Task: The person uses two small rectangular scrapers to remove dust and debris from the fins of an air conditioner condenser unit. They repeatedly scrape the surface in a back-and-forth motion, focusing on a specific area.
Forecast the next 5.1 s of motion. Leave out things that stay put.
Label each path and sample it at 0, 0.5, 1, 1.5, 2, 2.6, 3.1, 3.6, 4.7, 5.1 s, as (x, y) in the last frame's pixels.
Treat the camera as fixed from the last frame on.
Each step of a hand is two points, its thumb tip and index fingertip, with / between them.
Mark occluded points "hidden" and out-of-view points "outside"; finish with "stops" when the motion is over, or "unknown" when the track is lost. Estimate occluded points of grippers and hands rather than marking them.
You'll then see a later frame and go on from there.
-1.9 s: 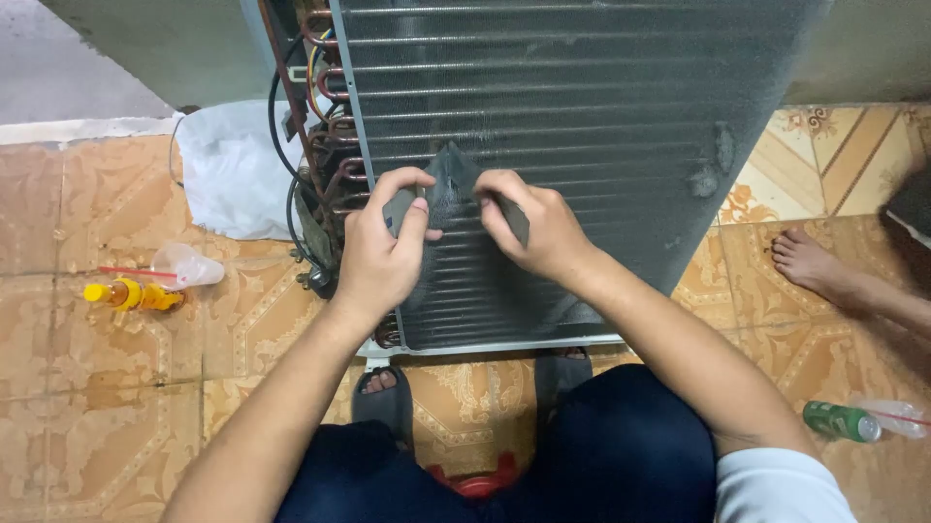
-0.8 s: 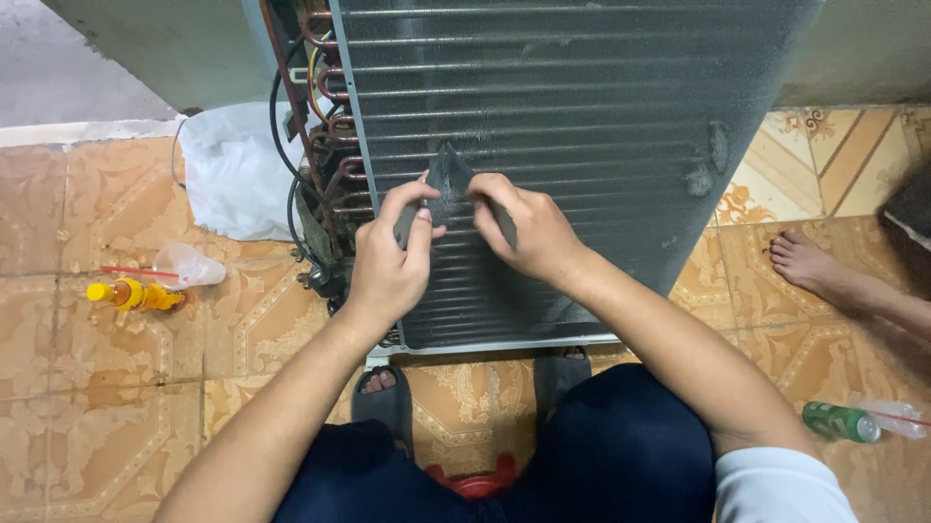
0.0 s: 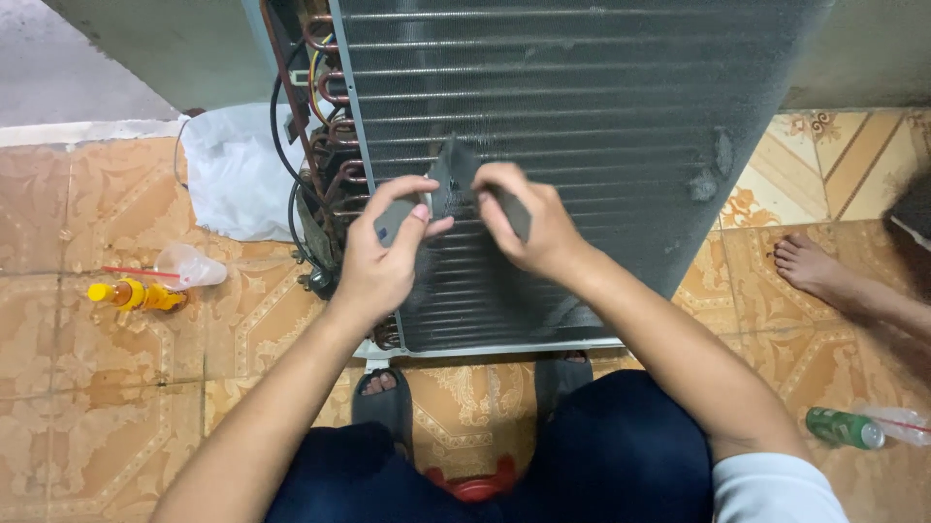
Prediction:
gray scraper with blue mark: (417, 193) (403, 192) (425, 194) (430, 195) (439, 204) (440, 201) (415, 204) (427, 206) stops
plain gray rectangular scraper: (493, 189) (508, 185) (500, 188) (495, 193) (493, 196) (498, 192) (517, 186) (496, 205) (490, 212) (491, 212)
left hand: (418, 212)/(438, 183) (402, 207)/(415, 175) (426, 208)/(442, 179) (429, 209)/(446, 179) (443, 218)/(459, 187) (447, 215)/(464, 189) (414, 217)/(432, 192) (427, 226)/(445, 200) (425, 229)/(441, 210) (427, 229)/(441, 209)
right hand: (482, 197)/(471, 184) (504, 187)/(493, 179) (496, 192)/(482, 184) (488, 200)/(477, 190) (486, 202)/(476, 191) (486, 195)/(474, 185) (513, 189)/(502, 180) (484, 206)/(475, 197) (481, 223)/(475, 209) (481, 223)/(475, 209)

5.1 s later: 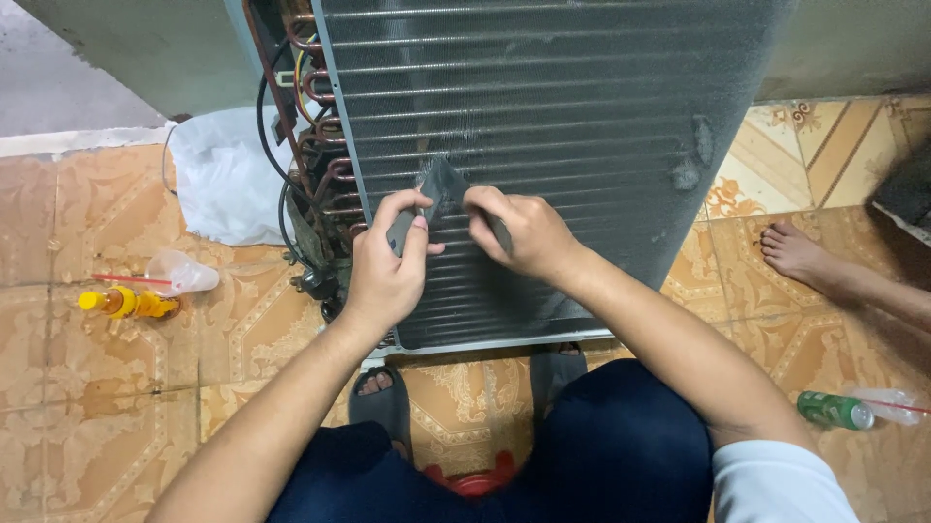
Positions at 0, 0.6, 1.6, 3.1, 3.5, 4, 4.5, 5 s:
plain gray rectangular scraper: (479, 205) (477, 205) (479, 206) (471, 206) (475, 200) (506, 174) (493, 192) (479, 201)
left hand: (416, 222)/(429, 203) (415, 225)/(430, 205) (416, 223)/(432, 204) (420, 226)/(436, 205) (420, 221)/(432, 200) (399, 208)/(410, 182) (405, 221)/(420, 198) (413, 221)/(428, 200)
right hand: (469, 216)/(463, 202) (471, 218)/(462, 202) (471, 212)/(462, 200) (469, 222)/(459, 203) (471, 210)/(459, 194) (502, 183)/(493, 172) (489, 197)/(478, 190) (474, 206)/(460, 195)

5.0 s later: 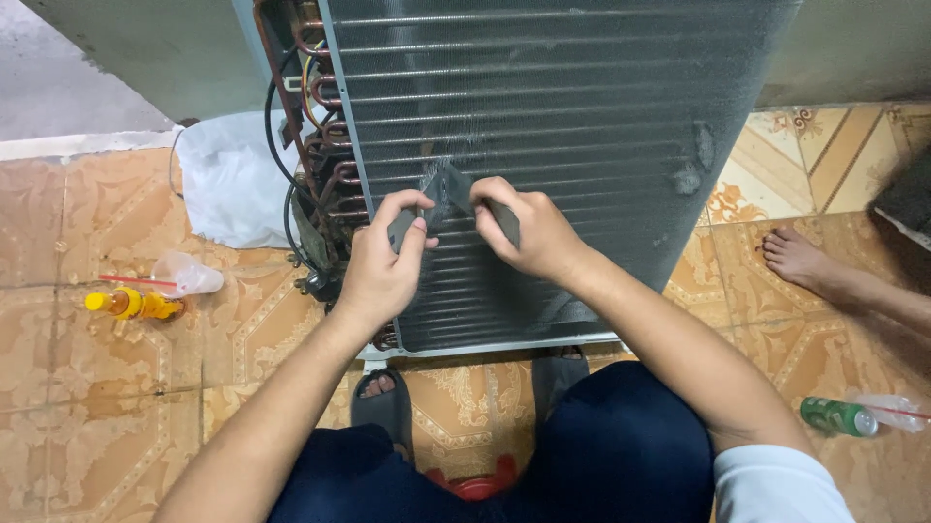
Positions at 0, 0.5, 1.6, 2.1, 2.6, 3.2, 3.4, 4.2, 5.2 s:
plain gray rectangular scraper: (483, 203) (475, 203) (498, 188) (477, 202) (472, 209) stops
left hand: (418, 223)/(433, 202) (419, 227)/(434, 206) (401, 215)/(413, 189) (410, 219)/(424, 197) (410, 223)/(423, 202) stops
right hand: (477, 209)/(464, 198) (474, 213)/(463, 200) (494, 191)/(486, 185) (469, 210)/(460, 200) (467, 217)/(459, 206) stops

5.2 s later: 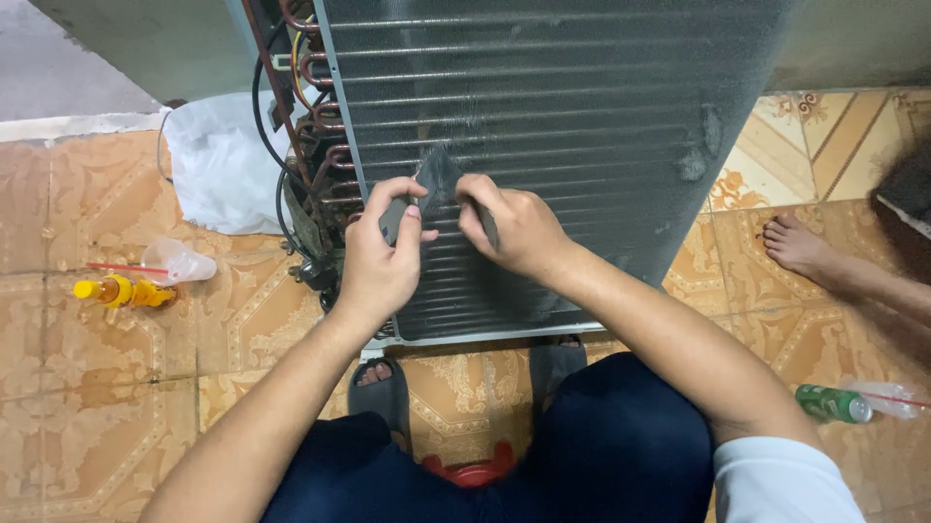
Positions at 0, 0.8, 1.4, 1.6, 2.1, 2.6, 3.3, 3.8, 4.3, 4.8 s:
plain gray rectangular scraper: (468, 198) (470, 198) (478, 191) (474, 192) (471, 195) (471, 194) (464, 198) (472, 196) (484, 186) (485, 188)

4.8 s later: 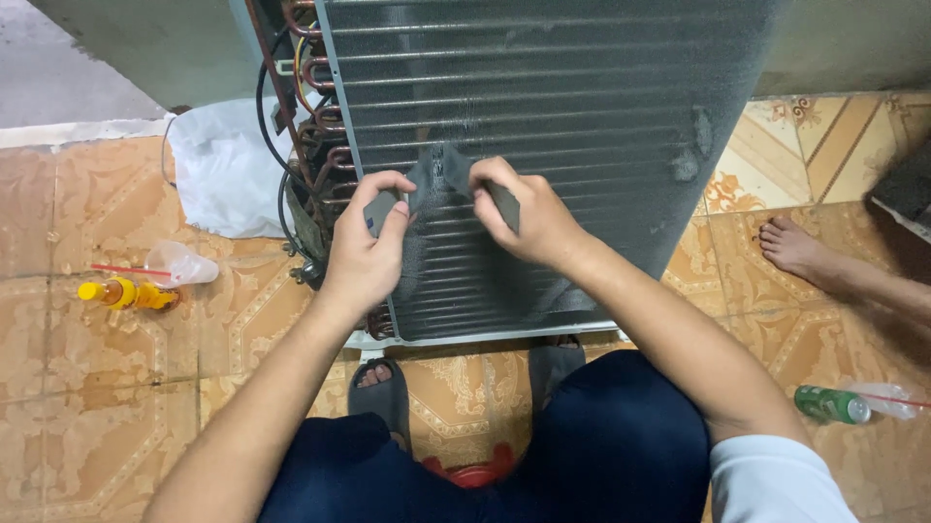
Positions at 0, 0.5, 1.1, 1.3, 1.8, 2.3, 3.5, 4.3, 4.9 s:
left hand: (399, 205)/(411, 187) (402, 205)/(415, 187) (409, 211)/(422, 190) (418, 217)/(428, 195) (409, 215)/(422, 198) (406, 212)/(418, 193) (407, 212)/(417, 190) (410, 213)/(420, 199) (393, 195)/(406, 175)

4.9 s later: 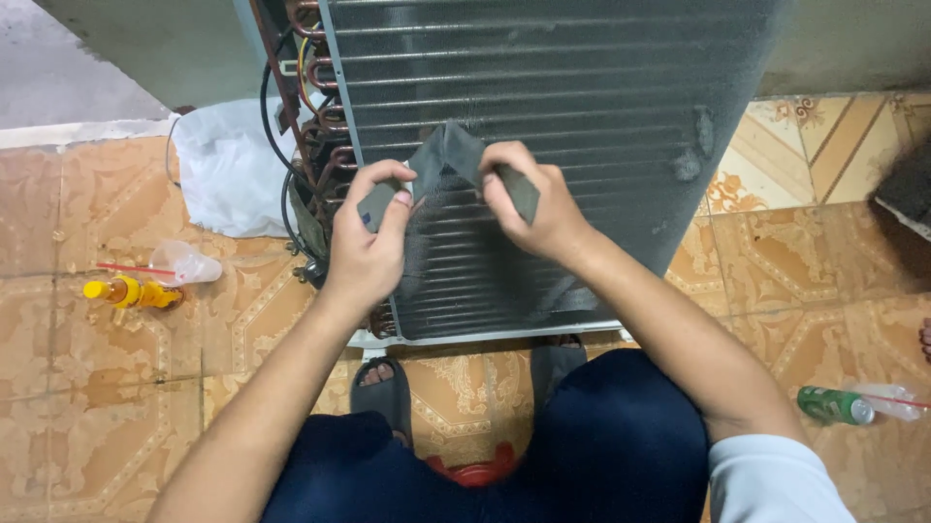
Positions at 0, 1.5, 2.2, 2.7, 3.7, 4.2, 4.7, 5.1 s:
gray scraper with blue mark: (403, 182) (411, 190) (409, 193) (413, 198) (401, 191) (414, 193) (415, 197) (397, 165)
plain gray rectangular scraper: (492, 171) (469, 190) (470, 190) (470, 191) (510, 164) (502, 177) (520, 185) (616, 126)
left hand: (395, 195)/(408, 175) (406, 203)/(422, 185) (402, 209)/(412, 194) (412, 212)/(420, 202) (399, 209)/(410, 195) (411, 211)/(425, 200) (415, 211)/(418, 197) (388, 171)/(396, 158)
right hand: (487, 178)/(478, 170) (467, 197)/(456, 183) (464, 194)/(455, 184) (464, 196)/(452, 183) (507, 166)/(497, 149) (495, 177)/(483, 157) (519, 178)/(503, 157) (628, 102)/(631, 70)

